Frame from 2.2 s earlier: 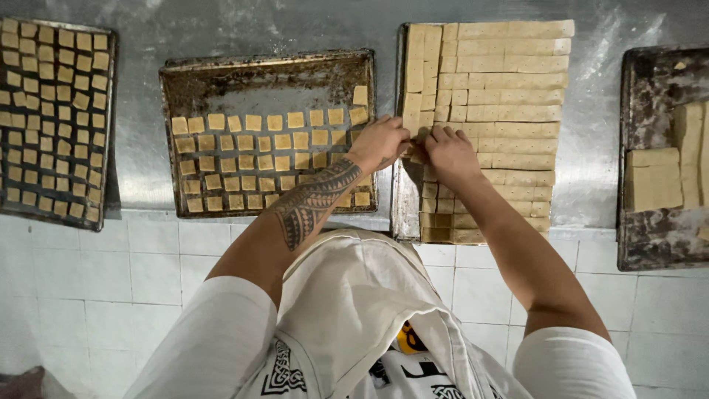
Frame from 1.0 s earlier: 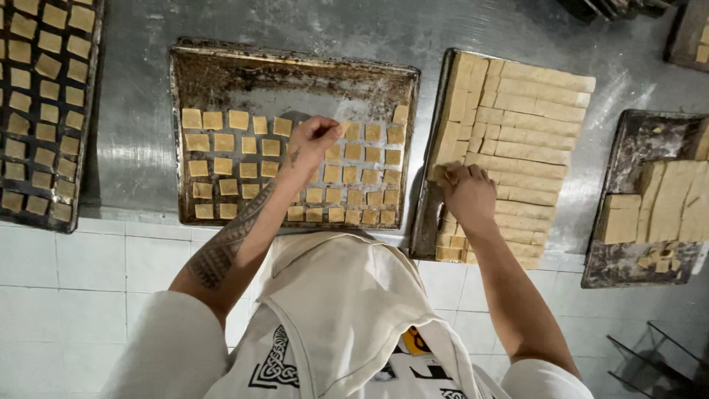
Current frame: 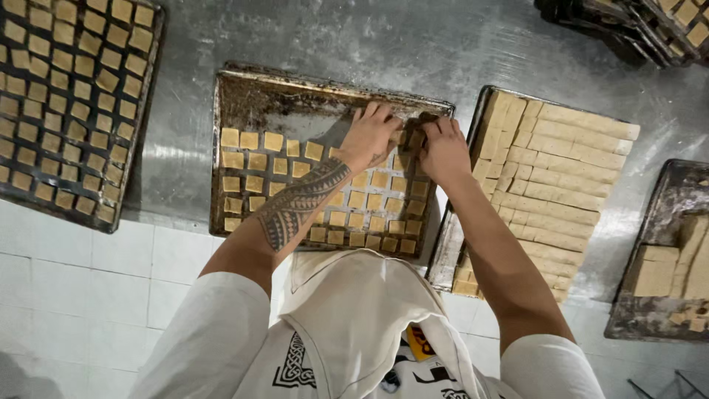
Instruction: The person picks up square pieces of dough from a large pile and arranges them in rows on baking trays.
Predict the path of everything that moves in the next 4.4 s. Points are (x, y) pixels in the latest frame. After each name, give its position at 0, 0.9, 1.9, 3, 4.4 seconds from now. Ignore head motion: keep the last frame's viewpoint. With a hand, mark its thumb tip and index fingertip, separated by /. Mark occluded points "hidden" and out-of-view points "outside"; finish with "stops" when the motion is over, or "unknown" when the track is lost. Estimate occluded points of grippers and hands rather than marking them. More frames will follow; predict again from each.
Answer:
square dough piece: (394, 135) (387, 121) stops
square dough piece: hidden (460, 196) (376, 122) (410, 103) (410, 103)
square dough piece: hidden (486, 201) (460, 155) (438, 111) (438, 111)
left hand: (393, 145)/(397, 122) (465, 208)/(472, 193) (378, 124)/(367, 123) (391, 131)/(405, 103) (432, 121)/(431, 117)
right hand: (423, 153)/(425, 126) (483, 212)/(491, 194) (470, 154)/(472, 150) (449, 137)/(456, 116) (519, 159)/(518, 155)

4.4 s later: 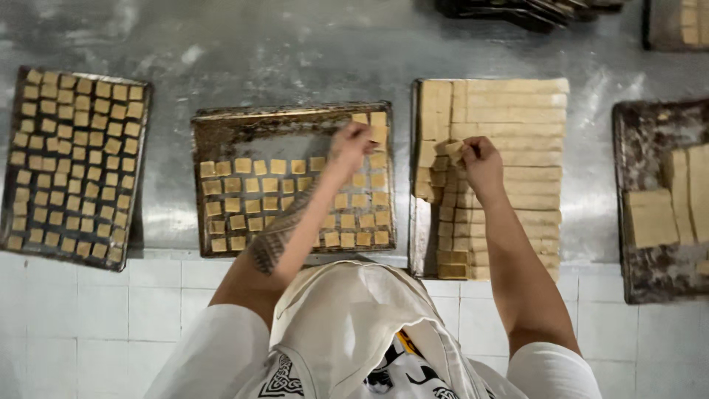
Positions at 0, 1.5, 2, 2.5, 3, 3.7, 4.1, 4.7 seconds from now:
square dough piece: (373, 137) (303, 136) stops
square dough piece: (455, 149) (322, 134) stops
square dough piece: hidden hidden (425, 179) (422, 175) (376, 172) (323, 112) (318, 111) (311, 111)
square dough piece: hidden hidden (444, 175) (439, 173) (412, 184) (340, 112) (329, 108) (329, 108)
left hand: (372, 129)/(373, 127) (310, 148)/(305, 131) (424, 186)/(429, 170) (426, 178)/(425, 171) (364, 177)/(361, 176) (315, 120)/(313, 101) (311, 122)/(309, 105) (412, 174)/(417, 158)
right hand: (464, 146)/(463, 142) (427, 137)/(432, 125) (453, 186)/(451, 165) (450, 182)/(444, 168) (413, 188)/(421, 182) (347, 125)/(343, 101) (351, 117)/(356, 96) (441, 174)/(438, 157)

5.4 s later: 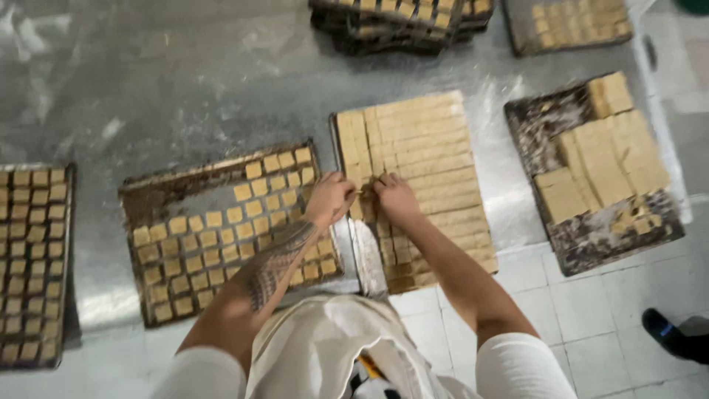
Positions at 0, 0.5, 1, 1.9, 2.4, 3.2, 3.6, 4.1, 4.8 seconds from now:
square dough piece: (354, 192) (242, 191) (179, 204) (176, 199) stops
square dough piece: (371, 186) (307, 185) (212, 203) (204, 196) (200, 191) stops
square dough piece: hidden hidden hidden hidden (330, 195) (329, 204) (331, 201) (329, 200) (193, 215)
square dough piece: hidden hidden hidden hidden (337, 191) (336, 200) (335, 200) (328, 198) (247, 218)
left hand: (354, 196)/(352, 193) (248, 189)/(245, 188) (193, 204)/(192, 203) (208, 201)/(202, 189) (332, 216)/(333, 196) (332, 215)/(333, 206) (332, 217)/(330, 205) (328, 210)/(328, 205) (205, 215)/(203, 214)
right hand: (376, 196)/(373, 184) (304, 183)/(312, 179) (210, 203)/(208, 198) (305, 166)/(307, 156) (350, 211)/(346, 195) (338, 218)/(342, 198) (343, 214)/(343, 201) (335, 210)/(337, 198) (261, 217)/(270, 210)

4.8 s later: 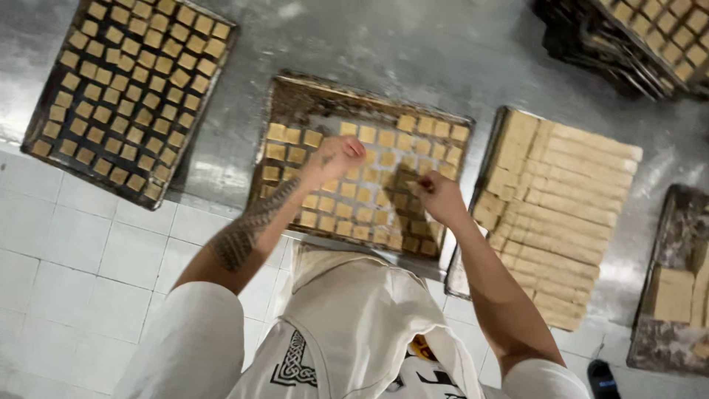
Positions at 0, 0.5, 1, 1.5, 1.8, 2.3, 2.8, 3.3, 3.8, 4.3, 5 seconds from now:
square dough piece: (361, 152) (334, 126) (334, 132) (327, 118) stops
square dough piece: (418, 185) (345, 128) (346, 121) stops
square dough piece: hidden hidden hidden hidden (499, 188) (497, 187) (481, 172) (306, 121) (304, 132) (291, 112) (291, 112)
square dough piece: hidden hidden hidden hidden (511, 198) (516, 195) (511, 191) (390, 148) (320, 135) (310, 114) (310, 114)
left hand: (367, 156)/(364, 153) (330, 138)/(335, 126) (327, 139)/(334, 121) (421, 176)/(421, 165) (479, 212)/(490, 196) (479, 201)/(485, 194) (478, 171)/(464, 173) (310, 119)/(306, 114) (308, 133)/(308, 121) (302, 131)/(303, 106) (471, 206)/(476, 196)
right hand: (414, 185)/(421, 182) (356, 134)/(356, 125) (365, 140)/(369, 124) (512, 192)/(515, 188) (500, 215)/(506, 202) (499, 212)/(500, 200) (502, 196)/(506, 190) (393, 150)/(399, 144) (328, 140)/(330, 123) (354, 129)/(362, 113) (506, 219)/(507, 204)

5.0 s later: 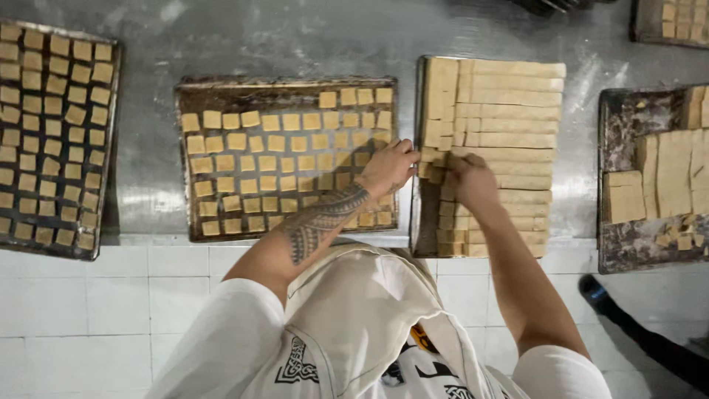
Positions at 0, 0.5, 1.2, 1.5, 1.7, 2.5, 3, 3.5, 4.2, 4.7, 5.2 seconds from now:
square dough piece: hidden (433, 159) (396, 166) (310, 101) (299, 105) (305, 93) stops
square dough piece: hidden (448, 160) (426, 170) (336, 108) (314, 104) (322, 94) (327, 88) stops
square dough piece: hidden hidden hidden hidden hidden hidden (455, 151) (451, 149) (291, 112) (258, 104) (264, 102)
square dough piece: hidden hidden hidden hidden hidden hidden (466, 149) (464, 147) (364, 114) (287, 104) (283, 88)
left hand: (415, 172)/(418, 161) (429, 164)/(424, 159) (392, 172)/(385, 169) (315, 106)/(318, 100) (302, 113)/(306, 102) (345, 124)/(343, 106) (436, 162)/(440, 151) (433, 153)/(432, 150) (304, 113)/(296, 113) (280, 98)/(276, 93) (277, 111)/(277, 86)
right hand: (453, 175)/(451, 160) (448, 171)/(444, 158) (425, 170)/(432, 169) (344, 119)/(349, 114) (333, 107)/(330, 95) (442, 126)/(445, 121) (453, 164)/(456, 147) (455, 162)/(453, 151) (370, 117)/(378, 111) (312, 98)/(308, 90) (318, 105)/(314, 85)

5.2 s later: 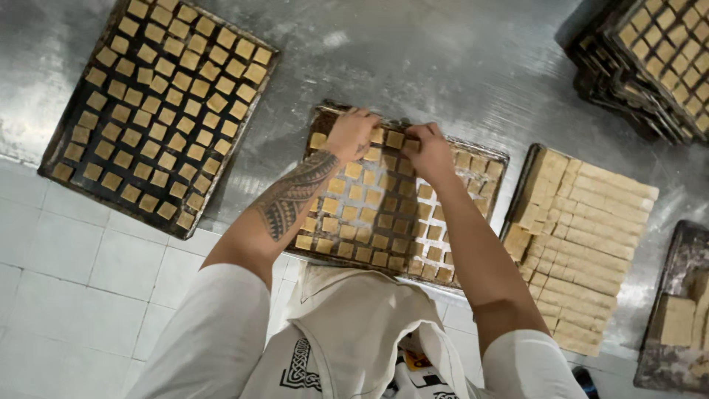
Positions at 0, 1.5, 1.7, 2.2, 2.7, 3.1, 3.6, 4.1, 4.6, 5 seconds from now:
square dough piece: (377, 135) (393, 124) stops
square dough piece: hidden (494, 215) (460, 214) (348, 110) (347, 116) (347, 107) stops
square dough piece: hidden (510, 222) (484, 215) (369, 123) (362, 121) (366, 111) stops
square dough piece: hidden hidden hidden hidden hidden hidden hidden (526, 220) (530, 212) (470, 182)
left hand: (367, 142)/(376, 121) (497, 220)/(488, 217) (463, 219)/(457, 214) (349, 117)/(343, 112) (339, 124)/(346, 108) (332, 119)/(341, 98) (395, 151)/(393, 142) (448, 218)/(448, 209) (383, 222)/(381, 215) (336, 201)/(332, 191)
right hand: (408, 148)/(411, 130) (515, 221)/(521, 216) (488, 216)/(492, 214) (373, 128)/(373, 123) (365, 125)/(366, 109) (374, 123)/(377, 105) (551, 236)/(553, 232) (521, 230)/(527, 221) (544, 210)/(545, 208) (469, 179)/(474, 176)

